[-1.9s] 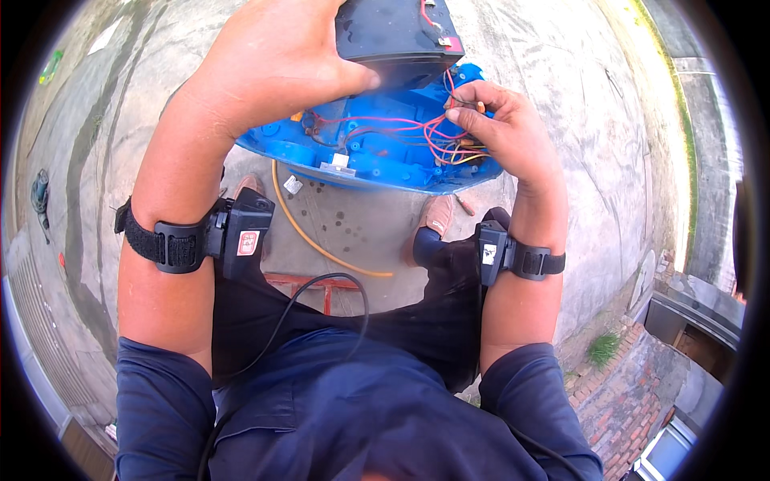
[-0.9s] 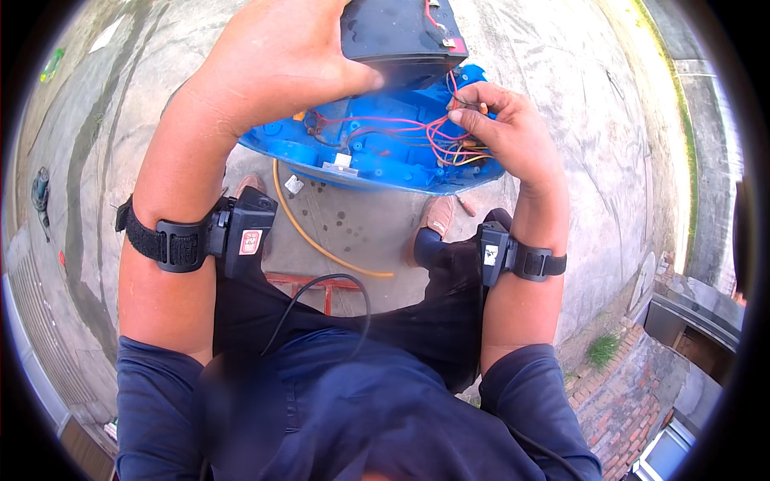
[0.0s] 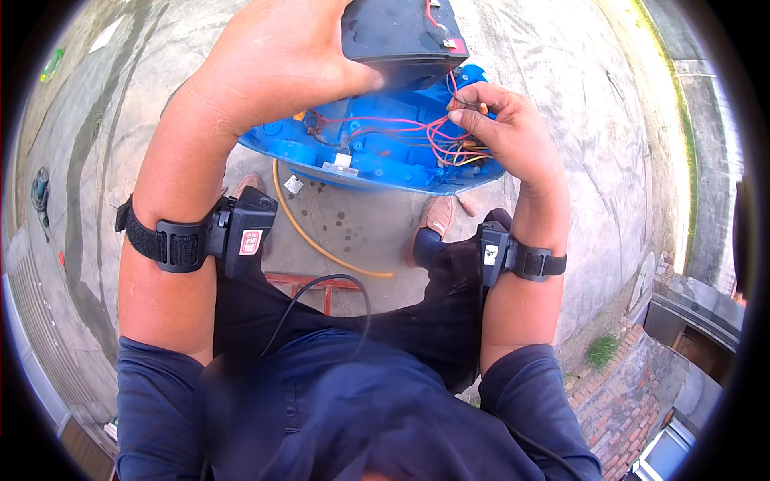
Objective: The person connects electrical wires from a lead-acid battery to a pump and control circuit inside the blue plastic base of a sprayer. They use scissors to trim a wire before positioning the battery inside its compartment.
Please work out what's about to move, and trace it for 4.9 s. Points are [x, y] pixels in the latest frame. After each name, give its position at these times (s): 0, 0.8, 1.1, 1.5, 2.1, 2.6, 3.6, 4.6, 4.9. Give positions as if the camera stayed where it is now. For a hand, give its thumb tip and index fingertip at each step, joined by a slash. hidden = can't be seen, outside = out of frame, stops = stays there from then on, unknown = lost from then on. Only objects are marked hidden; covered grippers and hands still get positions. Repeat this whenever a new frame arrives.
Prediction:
black lead-acid battery: [403, 42] [404, 43] [404, 44] [399, 44] [398, 48] [410, 66] [448, 69] [436, 64] [438, 68]
red and black battery wires: [456, 100] [455, 100] [455, 101] [453, 101] [448, 103] [446, 144] [458, 146] [459, 137] [465, 143]
right hand: [453, 115]/[452, 111] [454, 116]/[452, 112] [452, 117]/[453, 112] [453, 116]/[453, 112] [451, 119]/[450, 113] [444, 126]/[449, 100] [456, 126]/[487, 40] stops

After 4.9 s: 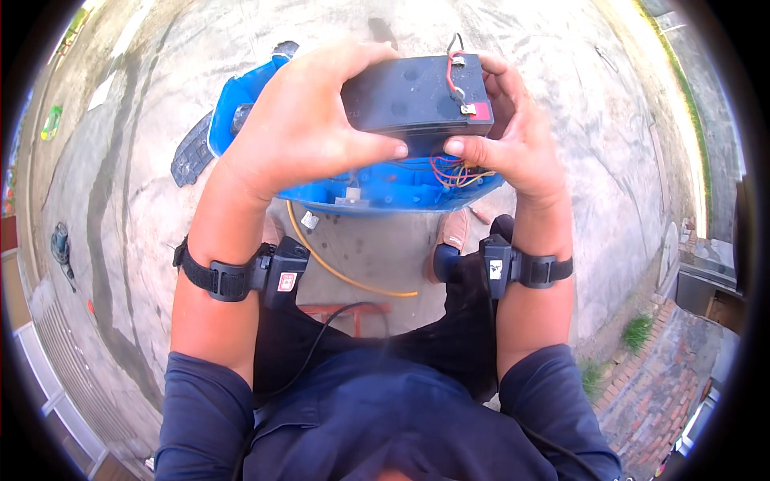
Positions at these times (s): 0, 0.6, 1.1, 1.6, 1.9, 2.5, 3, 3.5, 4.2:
black lead-acid battery: [416, 102] [416, 113] [415, 117] [416, 115] [416, 123] [441, 82] [437, 76] [425, 82] [351, 52]
red and black battery wires: [455, 171] [448, 175] [450, 176] [459, 182] [463, 185] [464, 167] [462, 173] [467, 156] [457, 84]
left hand: [387, 145]/[386, 63] [383, 154]/[391, 77] [381, 158]/[392, 84] [393, 160]/[395, 72] [385, 98]/[349, 24] [377, 137]/[427, 72] [372, 99]/[430, 57] [371, 106]/[403, 46] [323, 71]/[303, 39]
right hand: [445, 148]/[463, 56] [453, 170]/[453, 65] [452, 170]/[450, 74] [441, 156]/[448, 74] [469, 105]/[455, 72] [510, 64]/[466, 60] [504, 63]/[463, 57] [499, 67]/[450, 76] [464, 95]/[446, 92]

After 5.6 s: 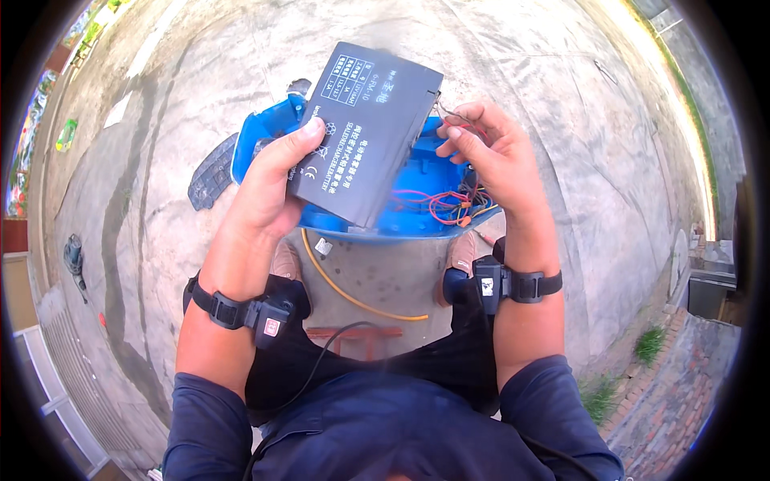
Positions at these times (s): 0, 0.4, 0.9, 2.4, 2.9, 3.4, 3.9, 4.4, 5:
black lead-acid battery: [365, 132] [364, 140] [366, 143] [332, 112] [328, 111] [322, 110] stops
red and black battery wires: [455, 123] [457, 124] [479, 136] [473, 126] stops
left hand: [317, 121]/[343, 119] [311, 132]/[341, 125] [316, 133]/[348, 133] [272, 109]/[309, 104] [269, 106]/[306, 100] [261, 96]/[301, 99] stops
right hand: [451, 133]/[446, 120] [466, 129]/[455, 120] [498, 113]/[481, 116] [470, 164]/[465, 158] [473, 154]/[469, 152] [477, 153]/[470, 145] [473, 154]/[468, 146] stops

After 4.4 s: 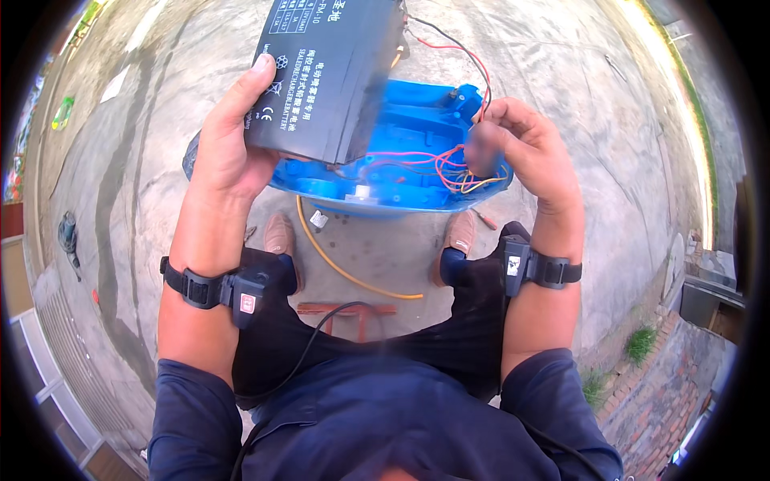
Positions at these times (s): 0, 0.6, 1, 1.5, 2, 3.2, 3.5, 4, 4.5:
black lead-acid battery: [325, 72] [324, 72] [325, 72] [323, 69] [324, 70] [375, 62] [392, 64] [430, 103] [453, 132]
red and black battery wires: [487, 96] [485, 97] [485, 97] [479, 95] [479, 97] [475, 57] [476, 59] [458, 31] [433, 56]
left hand: [260, 56]/[302, 61] [259, 58]/[301, 61] [261, 59]/[303, 61] [257, 58]/[299, 61] [259, 59]/[301, 62] [331, 55]/[371, 63] [353, 68]/[387, 74] [366, 85]/[398, 91] [377, 126]/[396, 121]
right hand: [481, 130]/[474, 121] [480, 130]/[473, 124] [479, 127]/[472, 123] [474, 127]/[468, 123] [474, 129]/[467, 125] [443, 116]/[448, 87] [422, 114]/[427, 68] [505, 124]/[465, 91] [532, 86]/[473, 86]

